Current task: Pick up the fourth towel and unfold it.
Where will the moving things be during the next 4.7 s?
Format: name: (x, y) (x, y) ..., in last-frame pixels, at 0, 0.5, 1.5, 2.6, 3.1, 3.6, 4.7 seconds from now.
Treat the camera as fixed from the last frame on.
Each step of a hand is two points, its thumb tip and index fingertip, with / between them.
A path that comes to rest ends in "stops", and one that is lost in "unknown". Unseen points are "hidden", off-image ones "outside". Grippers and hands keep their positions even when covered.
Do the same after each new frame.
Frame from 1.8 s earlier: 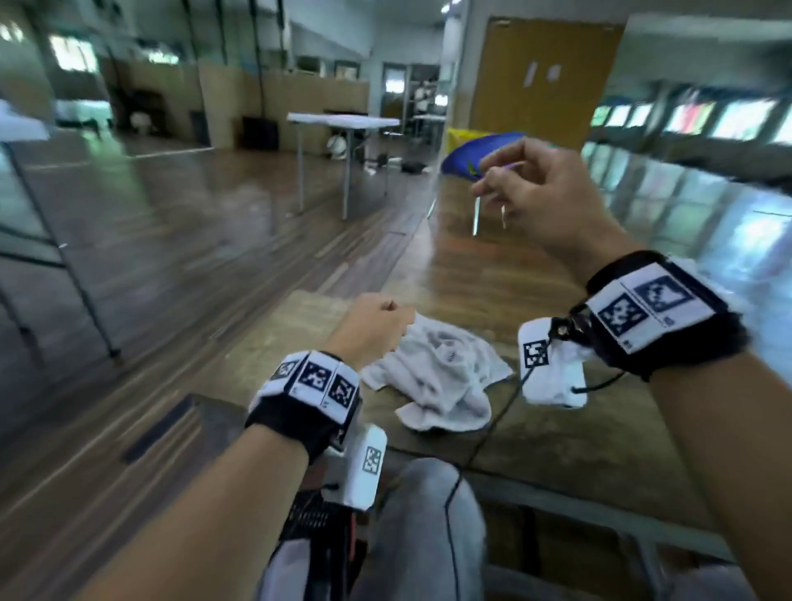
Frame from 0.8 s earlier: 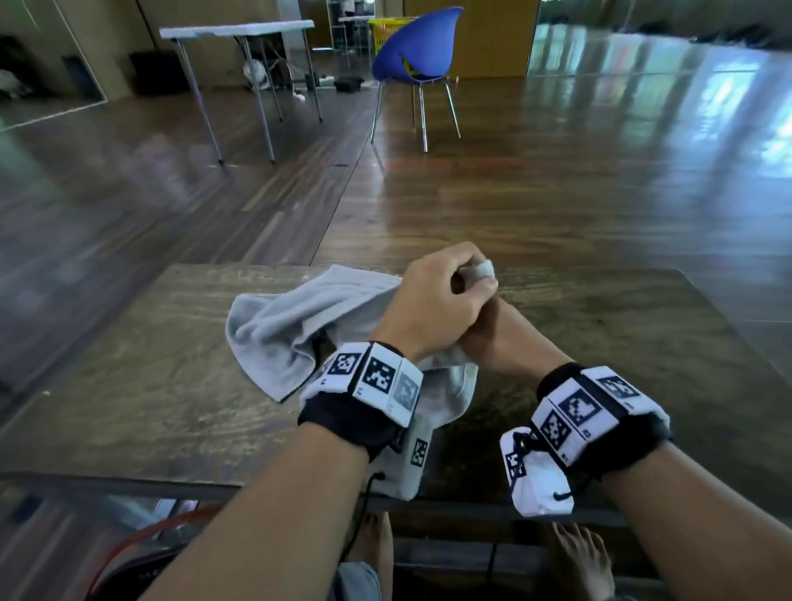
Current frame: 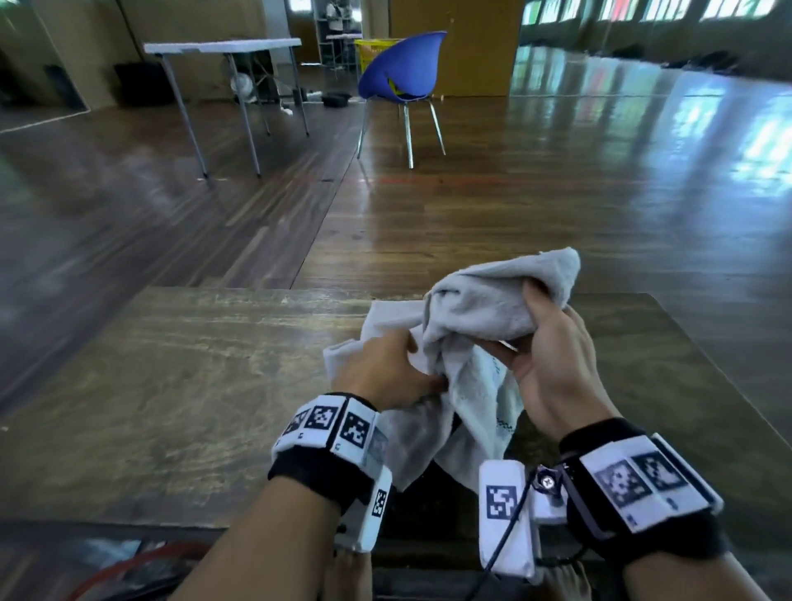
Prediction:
light grey towel with checkered stripe: (483, 328) (457, 335) (616, 393) (547, 381) (563, 352) (559, 387) (471, 364)
crumpled light grey towel: (386, 359) (369, 352) (440, 346) (352, 353) stops
left hand: (444, 382)/(421, 368) (322, 272)/(345, 260) (501, 408)/(491, 376) (507, 335)/(492, 317) (549, 310)/(559, 328) (577, 365)/(546, 375) (435, 353)/(431, 359)
right hand: (524, 279)/(499, 279) (517, 286)/(500, 315) (677, 376)/(663, 379) (605, 339)/(600, 352) (632, 324)/(647, 323) (617, 336)/(602, 333) (489, 369)/(493, 375)

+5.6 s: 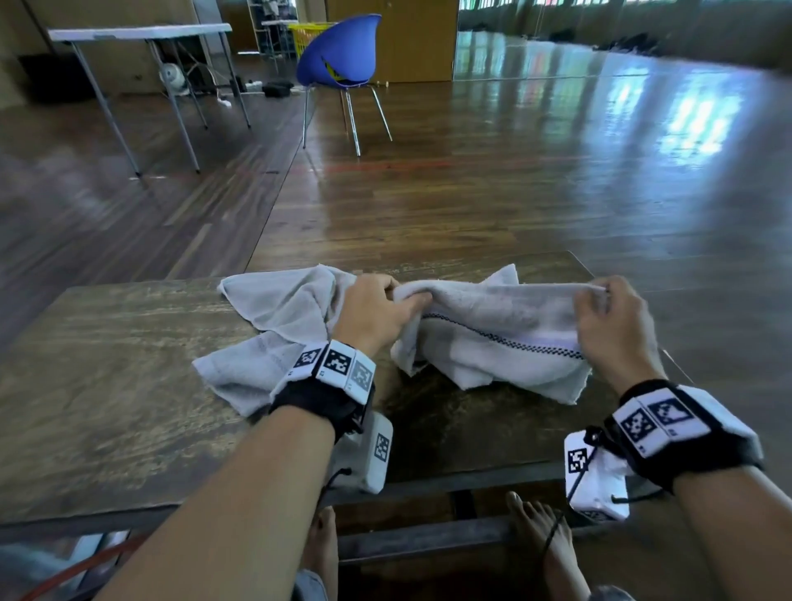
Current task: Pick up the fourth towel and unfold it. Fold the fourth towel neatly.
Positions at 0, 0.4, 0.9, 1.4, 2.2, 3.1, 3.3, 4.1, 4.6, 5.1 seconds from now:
light grey towel with checkered stripe: (495, 332) (484, 354) (457, 223) (443, 232) (437, 224) (433, 283) (422, 296) (443, 373) (450, 384) (442, 397)
left hand: (425, 294)/(400, 311) (453, 362)/(432, 364) (368, 219)/(372, 212) (358, 233)/(370, 239) (363, 217)/(363, 196) (357, 312)/(359, 318) (332, 332)/(332, 345) (348, 353)/(327, 366) (356, 359)/(342, 374) (348, 376)/(332, 384)
right hand: (577, 286)/(577, 296) (488, 362)/(494, 364) (546, 194)/(548, 193) (527, 202)/(531, 201) (532, 197)/(537, 190) (527, 299)/(529, 297) (519, 313)/(523, 314) (539, 344)/(538, 353) (552, 341)/(554, 355) (517, 365)/(522, 379)

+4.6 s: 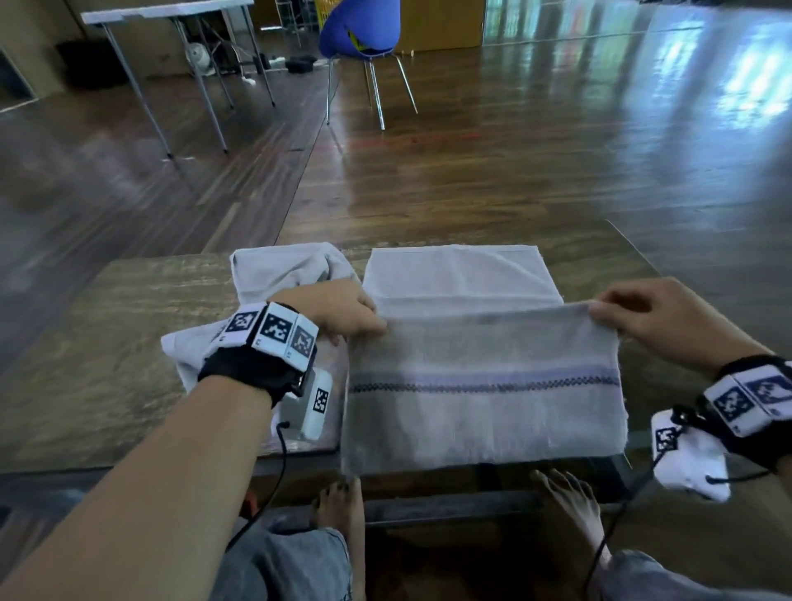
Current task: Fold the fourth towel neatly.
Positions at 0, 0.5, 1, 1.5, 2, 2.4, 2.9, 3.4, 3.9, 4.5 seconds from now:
light grey towel with checkered stripe: (476, 353) (468, 366) (466, 374) (466, 372) (460, 358) (458, 347) (471, 373) (483, 355) (480, 357) (475, 359)
left hand: (382, 327)/(368, 341) (374, 344)/(358, 352) (377, 333)/(367, 340) (361, 293)/(346, 309) (364, 309)/(360, 318) (345, 297)/(357, 301) (461, 283)/(474, 281) (489, 266)/(474, 274) (488, 272)/(487, 276) (489, 275)/(470, 276)
right hand: (586, 310)/(588, 325) (548, 335)/(552, 350) (546, 320)/(546, 331) (558, 280)/(562, 289) (535, 304)/(535, 308) (525, 287)/(530, 291) (487, 314)/(483, 313) (489, 289)/(493, 283) (491, 277)/(503, 272) (496, 271)/(499, 270)

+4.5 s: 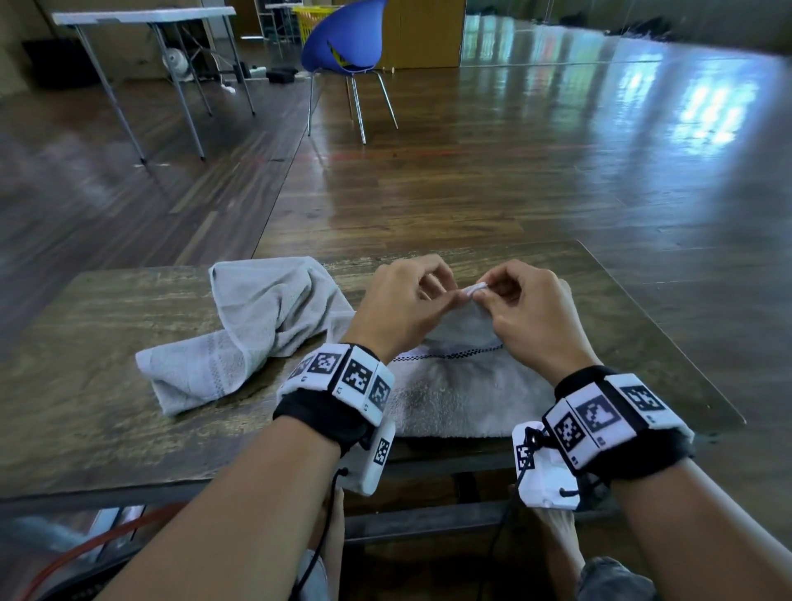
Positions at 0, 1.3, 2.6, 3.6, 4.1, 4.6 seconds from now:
light grey towel with checkered stripe: (458, 375) (454, 367) (459, 361) (457, 375) (461, 380) (466, 256)
left hand: (471, 295)/(453, 295) (355, 314)/(351, 302) (361, 359)/(340, 361) (358, 347)/(348, 357) (359, 341)/(357, 348) (353, 266)/(359, 259)
right hand: (477, 291)/(481, 290) (565, 295)/(561, 290) (571, 345)/(574, 355) (537, 330)/(540, 334) (542, 337)/(545, 341) (580, 269)/(580, 258)

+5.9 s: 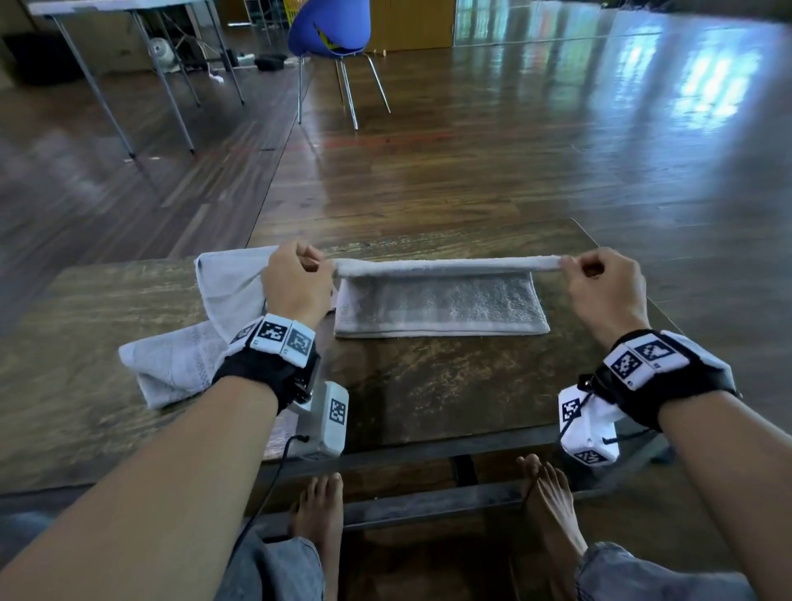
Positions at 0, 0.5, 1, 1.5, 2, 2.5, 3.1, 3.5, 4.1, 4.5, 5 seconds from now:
light grey towel with checkered stripe: (443, 295) (442, 299) (446, 334) (444, 334) (443, 333) (444, 333) (445, 336) (456, 339) (471, 325) (465, 301) (450, 346)
left hand: (332, 262)/(322, 265) (355, 311)/(354, 300) (431, 332)/(423, 317) (432, 359)/(416, 305) (420, 365)/(390, 297) (441, 362)/(424, 300) (425, 348)/(386, 315) (380, 377)/(413, 351) (435, 344)/(428, 343) (420, 283)/(406, 303) (404, 316)/(391, 332)
right hand: (560, 257)/(564, 272) (539, 312)/(542, 306) (458, 335)/(460, 323) (439, 364)/(449, 309) (464, 355)/(490, 298) (442, 355)/(452, 303) (448, 354)/(459, 329) (498, 352)/(476, 336) (545, 374)/(488, 333) (479, 356)/(491, 342) (477, 334)/(483, 333)

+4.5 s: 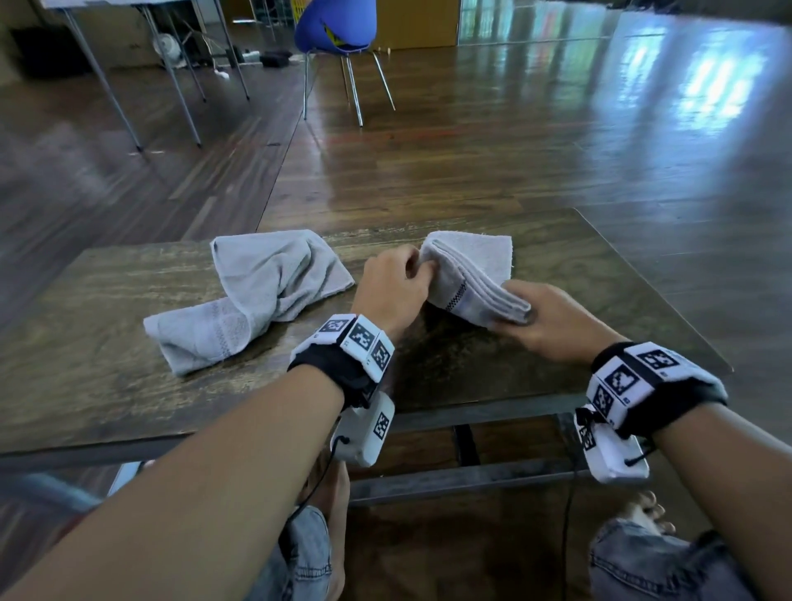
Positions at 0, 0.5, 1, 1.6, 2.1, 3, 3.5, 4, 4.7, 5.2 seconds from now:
light grey towel with checkered stripe: (473, 278) (457, 323) (463, 313) (455, 318) (455, 312) (460, 314) (465, 329) (461, 329) (471, 312) (304, 220)
left hand: (430, 260)/(417, 279) (414, 294)/(401, 310) (419, 272)/(406, 288) (418, 280)/(406, 281) (485, 340)/(476, 313) (469, 315)/(475, 313) (451, 324)/(454, 293) (448, 317)/(447, 286) (452, 279)/(435, 282) (228, 182)/(214, 180)
right hand: (485, 329)/(497, 317) (483, 311)/(488, 310) (485, 281)/(496, 288) (484, 291)/(496, 291) (509, 322)/(503, 324) (498, 319)/(484, 319) (455, 334)/(453, 298) (460, 324)/(487, 287) (483, 296)/(519, 274) (372, 226)/(383, 192)

